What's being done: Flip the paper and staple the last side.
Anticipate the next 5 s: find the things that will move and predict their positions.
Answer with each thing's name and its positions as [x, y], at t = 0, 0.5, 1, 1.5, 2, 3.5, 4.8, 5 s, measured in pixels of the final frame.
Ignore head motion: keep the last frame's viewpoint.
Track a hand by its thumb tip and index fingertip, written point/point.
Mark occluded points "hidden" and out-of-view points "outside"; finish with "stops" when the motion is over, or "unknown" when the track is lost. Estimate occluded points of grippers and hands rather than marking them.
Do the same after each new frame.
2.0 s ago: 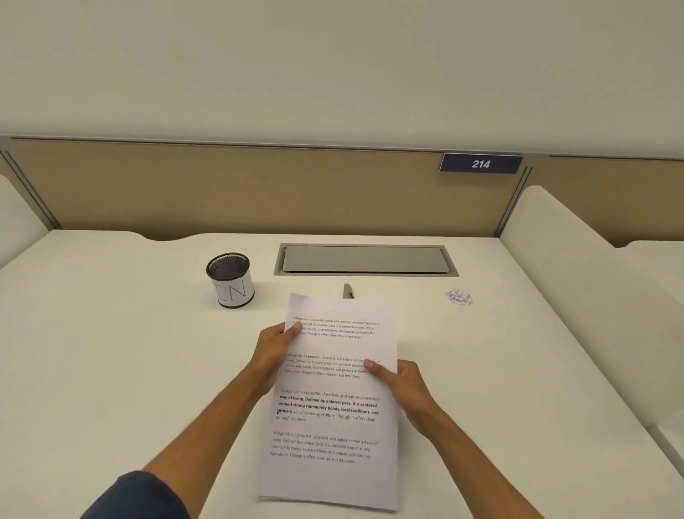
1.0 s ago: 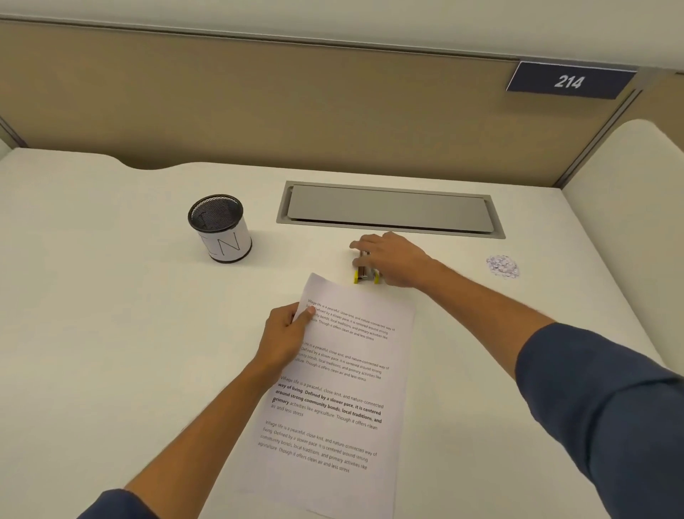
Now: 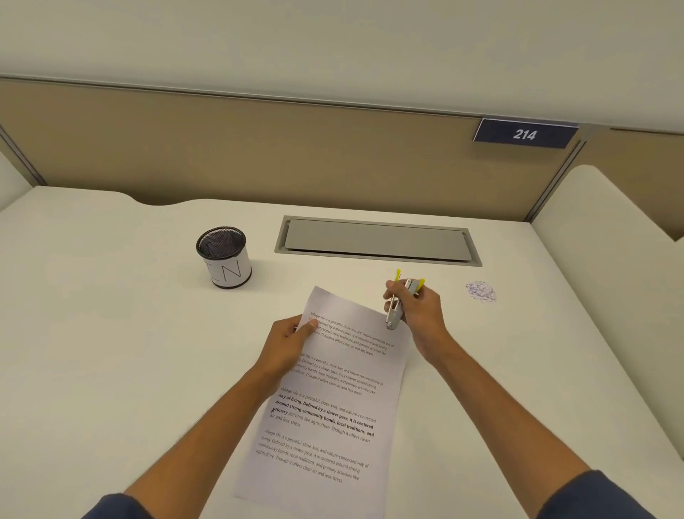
printed paper sheets: [329, 401] [330, 407] [337, 413] [339, 414] [345, 412] [320, 396] [332, 429] [351, 390]
grey and yellow stapler: [399, 303] [407, 307] [385, 302] [377, 309] [376, 305] [351, 280] [346, 281] [346, 281]
left hand: [315, 320]/[322, 334] [331, 319]/[340, 333] [339, 323]/[350, 335] [346, 323]/[355, 336] [350, 321]/[361, 334] [300, 318]/[311, 329] [341, 329]/[341, 296] [374, 376]/[351, 302]
right hand: [388, 283]/[389, 291] [411, 273]/[383, 284] [372, 298]/[368, 293] [357, 305]/[354, 300] [355, 299]/[354, 305] [340, 263]/[366, 264] [315, 315]/[331, 283] [368, 320]/[356, 315]

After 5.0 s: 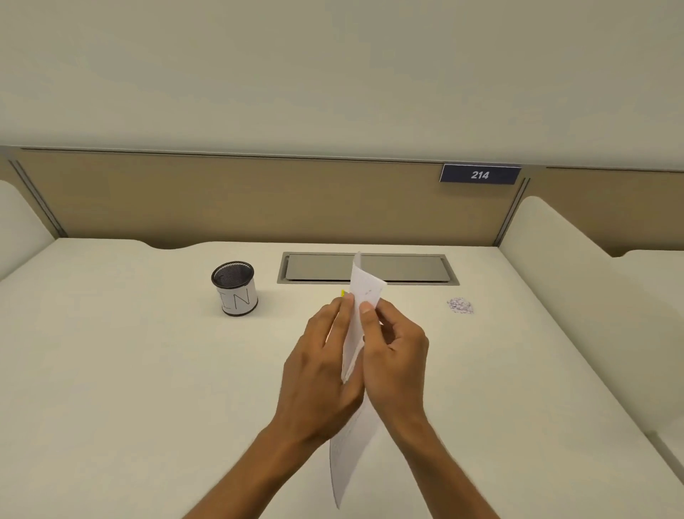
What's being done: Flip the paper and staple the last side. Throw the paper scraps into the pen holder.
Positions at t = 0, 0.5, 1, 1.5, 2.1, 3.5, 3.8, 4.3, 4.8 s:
printed paper sheets: [355, 358] [350, 353] [346, 366] [359, 348] [310, 355] [151, 403] [131, 381] [128, 370] [115, 370]
left hand: [371, 348]/[350, 298] [299, 302]/[305, 286] [286, 314]/[294, 300] [382, 413]/[332, 317] [270, 349]/[275, 326] [135, 404]/[122, 375] [115, 385]/[106, 358] [117, 373]/[102, 351] [212, 406]/[211, 384]
right hand: [363, 304]/[355, 299] [428, 295]/[404, 291] [437, 290]/[411, 284] [387, 276]/[367, 281] [354, 312]/[360, 298] [178, 411]/[193, 377] [167, 385]/[178, 354] [175, 370]/[180, 342] [306, 387]/[301, 381]

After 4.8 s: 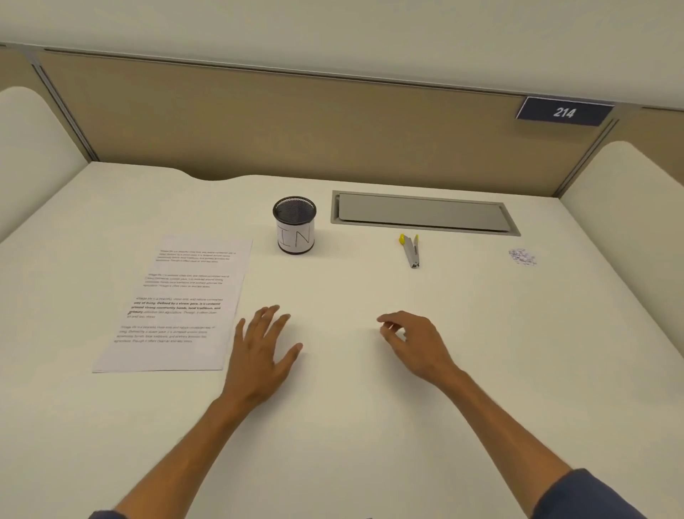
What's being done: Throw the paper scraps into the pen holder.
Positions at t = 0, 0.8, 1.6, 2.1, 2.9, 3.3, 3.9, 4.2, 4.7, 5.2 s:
clump of white paper scraps: [522, 256] [522, 256] [522, 256] [522, 256] [522, 256] [522, 256] [519, 256] [518, 257] [535, 238] [508, 200]
left hand: [298, 342]/[286, 321] [358, 353]/[344, 332] [377, 318]/[359, 302] [378, 319]/[360, 303] [386, 304]/[371, 280] stops
right hand: [384, 329]/[378, 323] [409, 372]/[405, 376] [435, 420]/[436, 374] [419, 425]/[429, 387] [537, 261]/[534, 262] [541, 248]/[535, 247] [525, 257]/[521, 255] [523, 256]/[520, 253] [537, 236]/[534, 233] [509, 199]/[506, 196]

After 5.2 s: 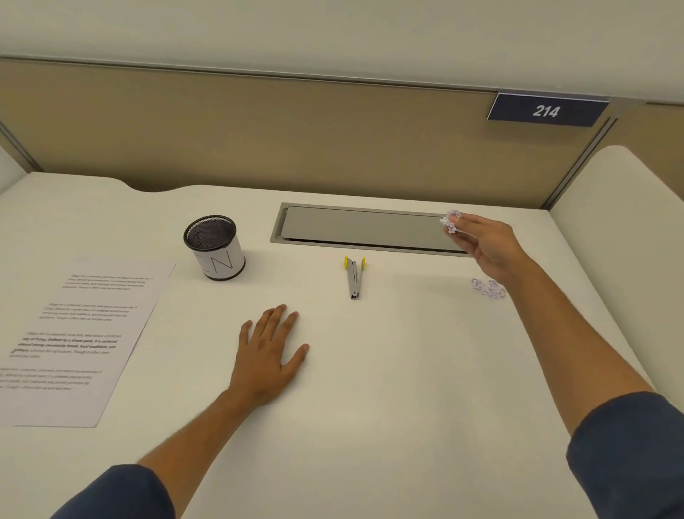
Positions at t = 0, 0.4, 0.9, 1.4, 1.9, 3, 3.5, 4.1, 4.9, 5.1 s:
clump of white paper scraps: [451, 222] [339, 205] [221, 204] hidden hidden hidden hidden hidden hidden hidden
left hand: [302, 344]/[293, 314] [287, 332]/[280, 298] stops
right hand: [451, 221]/[448, 216] [341, 204]/[338, 201] [218, 205]/[218, 205] [205, 227]/[209, 231] [201, 219]/[201, 224] [221, 199]/[218, 194] [268, 238]/[267, 236] [256, 246]/[255, 248] [261, 263]/[260, 258] [266, 244]/[265, 252]

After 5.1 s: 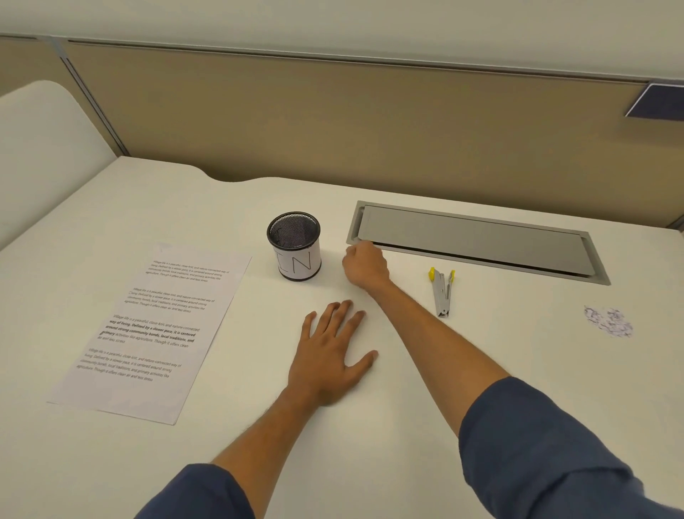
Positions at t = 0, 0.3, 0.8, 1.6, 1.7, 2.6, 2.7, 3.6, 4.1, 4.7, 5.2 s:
left hand: [372, 347]/[362, 306] [372, 347]/[361, 307] [372, 346]/[361, 305] [372, 349]/[362, 309] [373, 348]/[363, 309] [373, 349]/[363, 309] [373, 349]/[363, 309] [371, 347]/[361, 309] [370, 351]/[361, 313] [386, 354]/[362, 312] [388, 354]/[363, 313]
right hand: [351, 248]/[347, 256] [318, 203]/[312, 211] [303, 226]/[296, 218] [410, 299]/[403, 299] [404, 295]/[399, 297] [404, 296]/[398, 292] [396, 289]/[393, 285] [315, 219]/[310, 219] [522, 304]/[522, 297] [585, 314]/[605, 296] [493, 363]/[484, 316]

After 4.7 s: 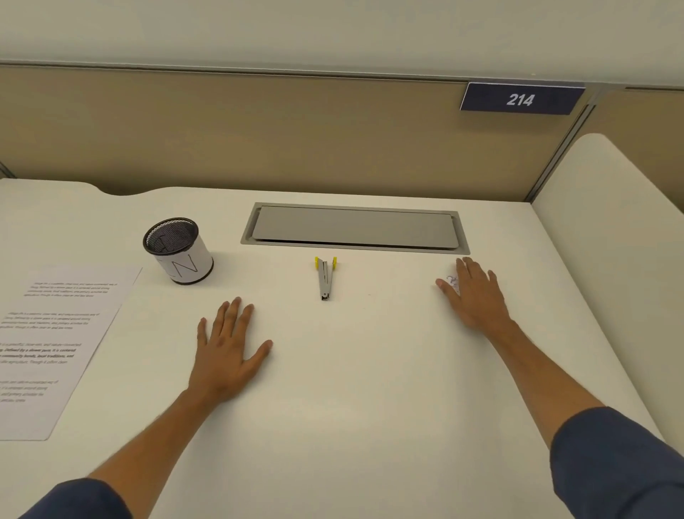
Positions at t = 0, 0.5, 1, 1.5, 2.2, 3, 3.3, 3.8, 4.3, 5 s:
small pinch of white paper scraps: [452, 282] [452, 282] [452, 282] [452, 282] [452, 282] [452, 282] [466, 284] [459, 281] [453, 281] [446, 253]
right hand: [442, 282]/[461, 264] [349, 332]/[354, 295] [324, 314]/[338, 279] [335, 306]/[359, 279] [402, 298]/[428, 271] [471, 282]/[473, 275] [471, 295]/[475, 273] [456, 285]/[455, 280] [457, 282]/[464, 294] [446, 251]/[442, 251]

